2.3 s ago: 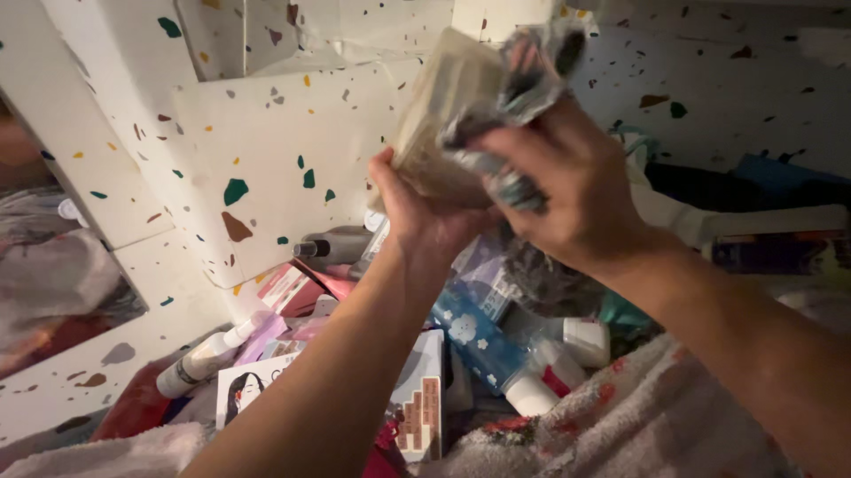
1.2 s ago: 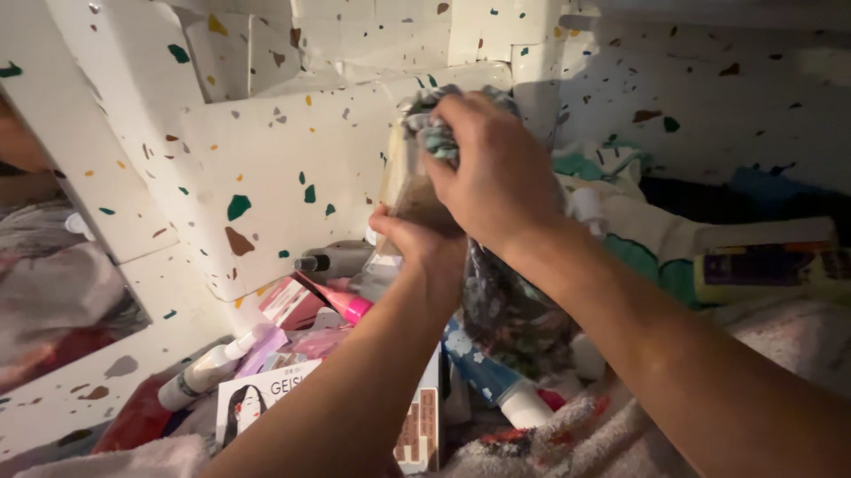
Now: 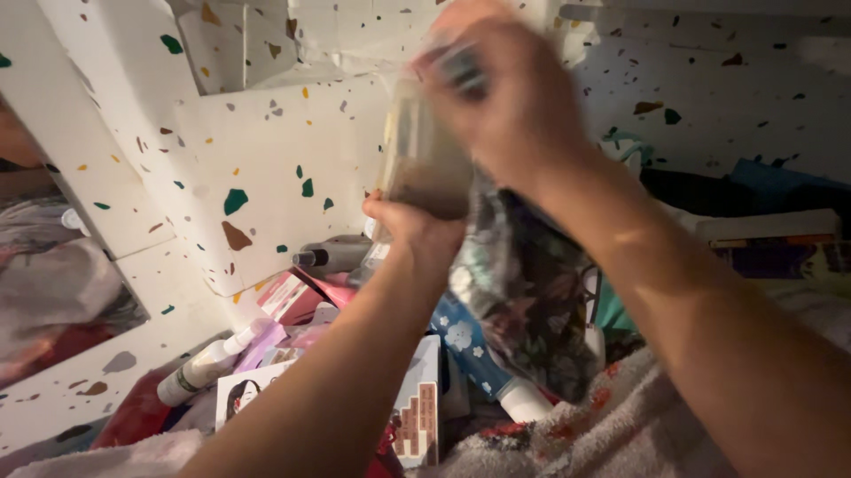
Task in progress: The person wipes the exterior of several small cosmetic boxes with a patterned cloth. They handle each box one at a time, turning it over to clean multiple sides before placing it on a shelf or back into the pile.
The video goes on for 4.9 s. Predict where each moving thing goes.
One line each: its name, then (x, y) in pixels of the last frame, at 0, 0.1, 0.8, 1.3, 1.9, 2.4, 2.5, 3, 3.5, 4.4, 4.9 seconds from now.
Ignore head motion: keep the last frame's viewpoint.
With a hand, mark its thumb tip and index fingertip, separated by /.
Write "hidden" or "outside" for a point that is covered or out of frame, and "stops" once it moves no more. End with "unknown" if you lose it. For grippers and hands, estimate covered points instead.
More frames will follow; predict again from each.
translucent plastic box with Kalinga sticker: (428, 153) (413, 176) (420, 172) (420, 182) (445, 162) (454, 161) (454, 164) (453, 158) (434, 166) (457, 230) (495, 216)
dark floral patterned cloth: (521, 272) (509, 275) (514, 281) (507, 279) (532, 284) (534, 270) (539, 283) (534, 288) (498, 274) (559, 315) (554, 279)
left hand: (369, 192)/(424, 157) (368, 185)/(441, 144) (375, 184)/(438, 159) (381, 186)/(426, 166) (382, 189)/(444, 168) (378, 188)/(436, 162) (378, 187)/(449, 168) (373, 181)/(441, 152) (368, 195)/(423, 165) (391, 241)/(456, 227) (427, 182)/(484, 206)
right hand: (412, 71)/(427, 56) (378, 130)/(406, 107) (405, 144)/(434, 133) (398, 107)/(423, 103) (453, 121)/(462, 100) (504, 152)/(511, 133) (477, 132)/(481, 112) (507, 142)/(522, 129) (465, 153)/(474, 141) (468, 188)/(482, 182) (442, 188)/(467, 192)

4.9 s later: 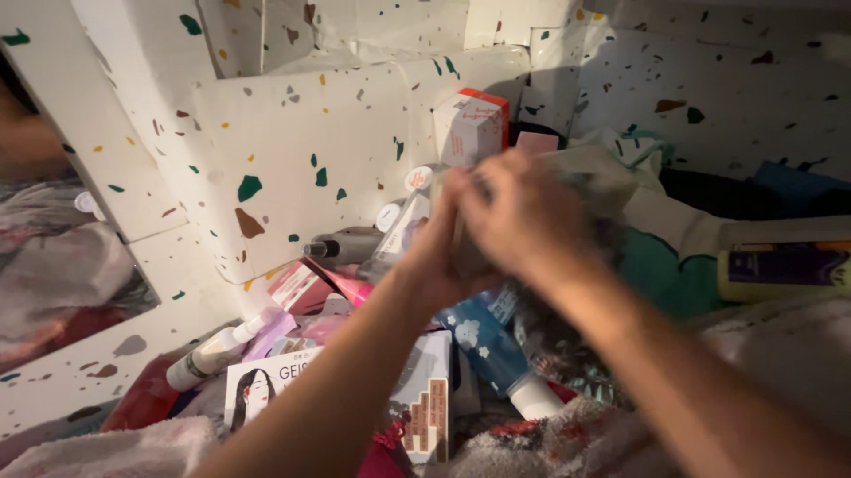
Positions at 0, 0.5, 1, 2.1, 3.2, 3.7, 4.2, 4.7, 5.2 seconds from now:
translucent plastic box with Kalinga sticker: (512, 212) (532, 214) (527, 214) (553, 205) (559, 208) (524, 217) (534, 216) (539, 214) (531, 217)
dark floral patterned cloth: (572, 279) (615, 290) (593, 297) (553, 303) (559, 274) (557, 310) (596, 307) (596, 297) (587, 307)
left hand: (445, 176)/(500, 203) (451, 183)/(449, 215) (444, 187)/(445, 215) (441, 186)/(446, 215) (437, 185)/(454, 212) (448, 189)/(443, 222) stops
right hand: (460, 183)/(485, 188) (596, 162)/(601, 158) (592, 179)/(601, 182) (491, 220)/(487, 199) (466, 221)/(468, 203) (538, 202)/(541, 183) (598, 184)/(599, 175) (617, 182)/(623, 176) (590, 185)/(597, 175)

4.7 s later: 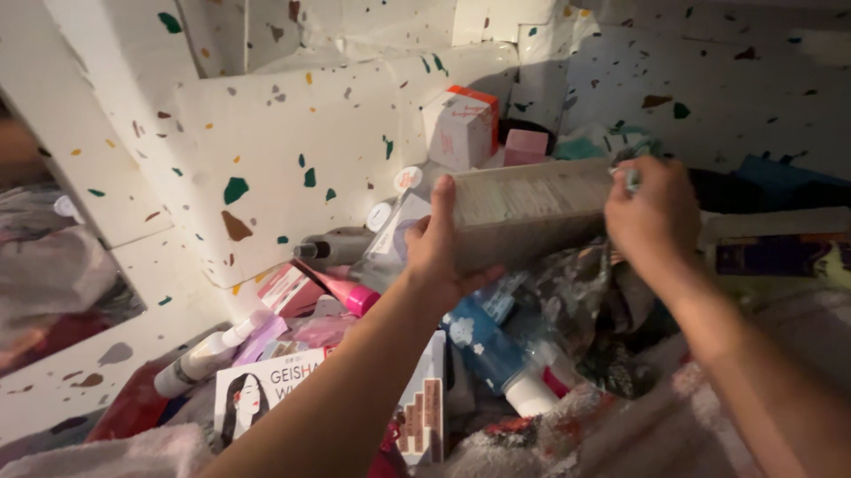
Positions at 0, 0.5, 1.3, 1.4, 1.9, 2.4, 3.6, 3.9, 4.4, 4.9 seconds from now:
translucent plastic box with Kalinga sticker: (535, 212) (527, 215) (518, 216) (520, 215) (515, 183) (477, 177) (478, 190) (506, 158) (488, 180) (483, 182)
dark floral patterned cloth: (592, 295) (583, 305) (570, 305) (574, 301) (588, 263) (558, 266) (550, 252) (494, 198) (542, 252) (549, 247)
left hand: (444, 180)/(439, 217) (445, 181)/(443, 216) (468, 179)/(442, 188) (482, 185)/(439, 130) (472, 151)/(440, 178) (412, 163)/(423, 200) (438, 182)/(436, 162) (431, 171)/(427, 176) (430, 162)/(417, 185) (434, 180)/(424, 179)
right hand: (612, 180)/(618, 174) (585, 183)/(592, 173) (590, 181)/(597, 173) (592, 177)/(602, 166) (627, 143)/(666, 125) (527, 159)/(522, 135) (528, 143)/(522, 114) (459, 245)/(464, 221) (545, 180)/(545, 172) (536, 148)/(534, 132)

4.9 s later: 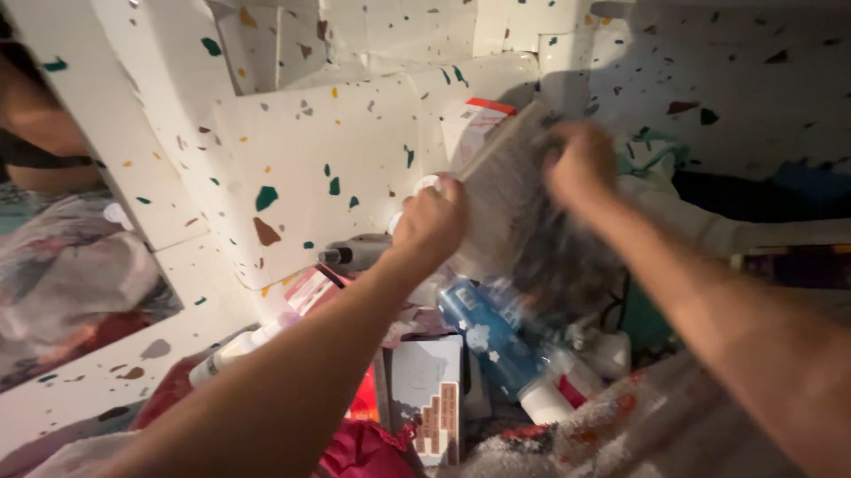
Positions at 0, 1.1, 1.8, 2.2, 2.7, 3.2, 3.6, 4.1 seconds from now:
translucent plastic box with Kalinga sticker: (499, 189) (553, 215) (547, 227) (583, 224) (555, 245) (544, 246) (553, 242) (542, 249)
dark floral patterned cloth: (565, 252) (580, 278) (587, 299) (563, 309) (599, 315) (603, 310) (624, 305) (610, 297)
left hand: (450, 187)/(441, 186) (435, 202)/(472, 235) (467, 221)/(459, 228) (459, 218)/(458, 230) (459, 219)/(462, 228) (458, 216)/(456, 242) stops
right hand: (552, 155)/(550, 139) (662, 165)/(624, 171) (648, 205)/(695, 191) (487, 227)/(502, 217) (558, 221)/(562, 218) (576, 191)/(589, 184) (593, 179)/(605, 175) (539, 213)/(553, 205)

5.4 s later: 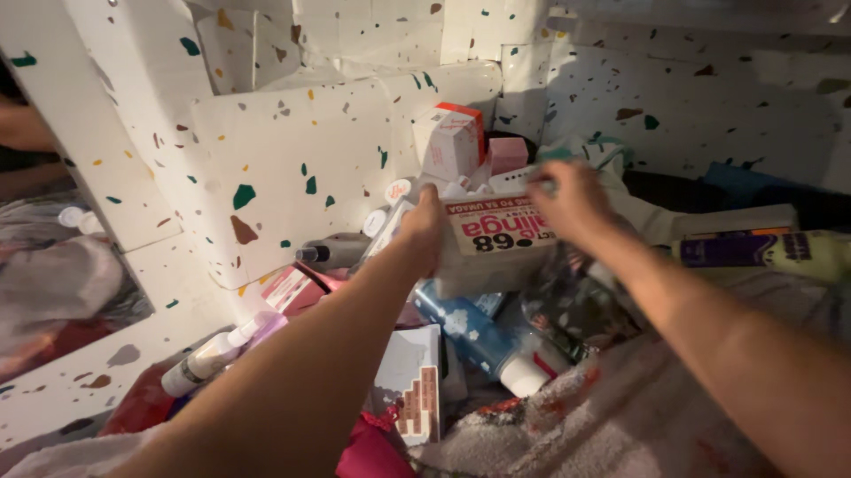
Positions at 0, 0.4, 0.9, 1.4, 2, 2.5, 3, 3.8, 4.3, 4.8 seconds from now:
translucent plastic box with Kalinga sticker: (505, 236) (484, 206) (495, 200) (506, 203) (500, 206) (504, 199) (535, 196) (512, 211) (504, 213) (525, 199)
dark floral patterned cloth: (574, 295) (573, 284) (570, 288) (573, 287) (570, 284) (555, 276) (567, 239) (574, 288) (573, 290) (559, 246)
left hand: (430, 187)/(444, 215) (439, 146)/(429, 176) (429, 150)/(433, 185) (426, 158)/(431, 192) (424, 162)/(427, 195) (421, 165)/(422, 198) (443, 188)/(424, 213) stops
right hand: (529, 189)/(533, 180) (480, 165)/(481, 155) (541, 164)/(544, 153) (551, 160)/(558, 156) (542, 165)/(550, 157) (480, 193)/(478, 181) (475, 205)/(476, 200) (563, 182)/(567, 177) (527, 191)/(530, 189) (469, 224)/(464, 213)

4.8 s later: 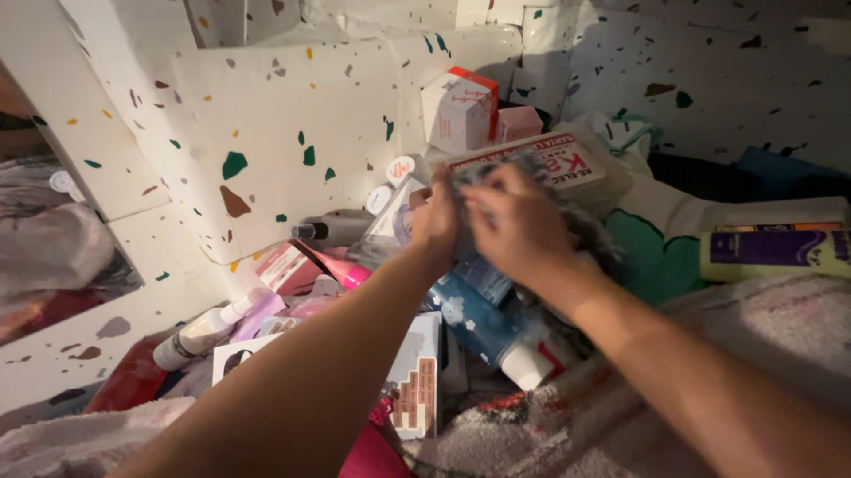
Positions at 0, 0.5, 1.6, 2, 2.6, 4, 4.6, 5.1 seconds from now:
translucent plastic box with Kalinga sticker: (539, 179) (546, 182) (511, 192) (508, 193) (530, 181) (515, 187) (534, 208) (527, 209)
dark floral patterned cloth: (574, 232) (572, 239) (578, 278) (567, 281) (554, 256) (562, 281) (595, 285) (596, 287)
left hand: (442, 165)/(428, 188) (441, 165)/(429, 190) (443, 163)/(429, 191) (442, 164)/(430, 193) (442, 167)/(425, 192) (475, 154)/(469, 151) (495, 274)/(532, 246) (497, 278)/(532, 270)
right hand: (474, 204)/(470, 192) (473, 199)/(474, 190) (562, 157)/(558, 149) (524, 181)/(518, 175) (494, 195)/(489, 182) (546, 180)/(544, 171) (522, 210)/(518, 199) (517, 217)/(511, 209)

